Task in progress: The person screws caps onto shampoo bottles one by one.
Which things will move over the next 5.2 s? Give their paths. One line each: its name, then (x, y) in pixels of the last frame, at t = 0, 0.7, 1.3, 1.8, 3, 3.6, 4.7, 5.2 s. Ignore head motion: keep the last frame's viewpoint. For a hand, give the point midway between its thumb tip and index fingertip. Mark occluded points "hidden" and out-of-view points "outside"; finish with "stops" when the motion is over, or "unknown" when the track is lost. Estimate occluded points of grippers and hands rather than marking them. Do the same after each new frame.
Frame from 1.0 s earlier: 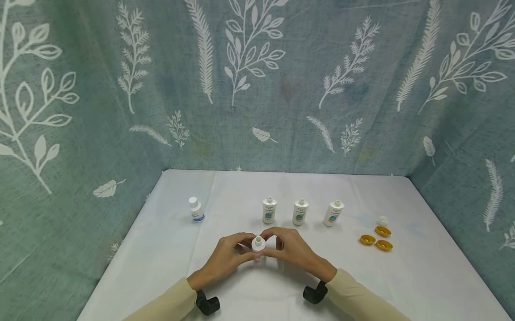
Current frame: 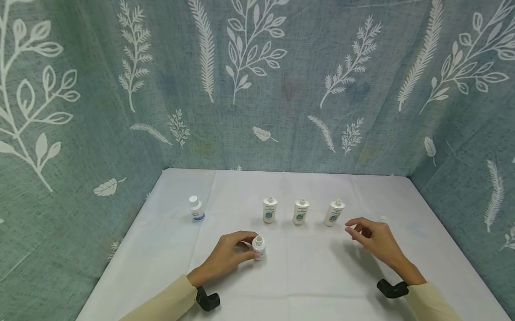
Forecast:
small white screw cap: (383, 219) hidden hidden hidden (357, 223) (329, 233) (283, 240) (268, 240)
right hand: (335, 228) (364, 216) (364, 214) (370, 219) (341, 223) (314, 232) (271, 239) (257, 240)

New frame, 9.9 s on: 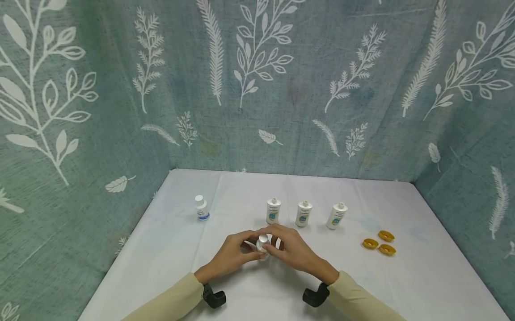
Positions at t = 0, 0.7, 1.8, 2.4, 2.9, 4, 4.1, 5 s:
small round white bottle: (262, 248) (262, 248) (263, 247) (263, 248) (264, 245) (241, 216) (238, 213) (234, 205)
small white screw cap: (263, 239) (263, 239) (264, 239) (264, 240) (265, 237) (241, 209) (238, 206) (233, 197)
left hand: (255, 246) (256, 246) (255, 248) (256, 250) (256, 247) (231, 216) (229, 212) (225, 206)
right hand: (250, 240) (250, 239) (251, 241) (252, 240) (253, 239) (232, 214) (230, 211) (226, 203)

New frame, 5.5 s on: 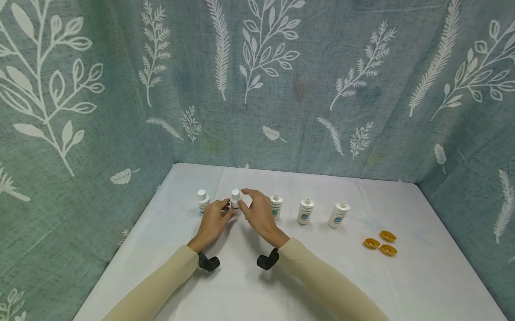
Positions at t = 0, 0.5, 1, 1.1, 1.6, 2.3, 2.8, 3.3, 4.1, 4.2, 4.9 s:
white oval shampoo bottle: (276, 208) (276, 208) (276, 208) (276, 208) (276, 208) (275, 207) (273, 212) (273, 226) (270, 245) stops
left hand: (225, 206) (230, 215) (248, 217) (251, 215) (257, 207) (263, 206) (261, 212) (261, 227) (260, 248) stops
right hand: (231, 195) (251, 193) (273, 198) (274, 200) (271, 201) (266, 200) (265, 207) (265, 221) (263, 242) (263, 242) (288, 239)

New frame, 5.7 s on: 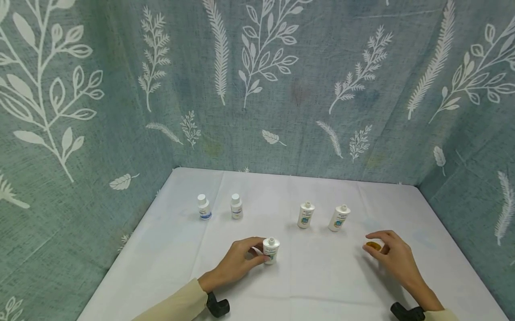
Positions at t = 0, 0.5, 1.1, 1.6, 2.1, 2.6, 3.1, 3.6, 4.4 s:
yellow oval cap: (373, 246) (371, 246) (370, 244) (359, 241) (338, 238) (318, 234) (299, 233) (285, 230) (270, 238)
right hand: (354, 241) (360, 243) (359, 245) (345, 241) (324, 237) (306, 235) (287, 234) (273, 230) (259, 238)

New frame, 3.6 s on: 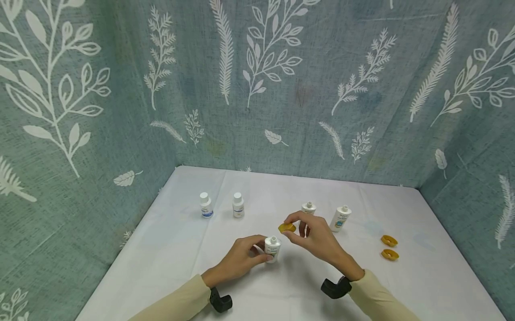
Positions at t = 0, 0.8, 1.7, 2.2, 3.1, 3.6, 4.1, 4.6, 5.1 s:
yellow oval cap: (287, 228) (273, 236) (274, 238) stops
right hand: (275, 228) (261, 236) (264, 240) (262, 239) (263, 242) (271, 241) (267, 241) stops

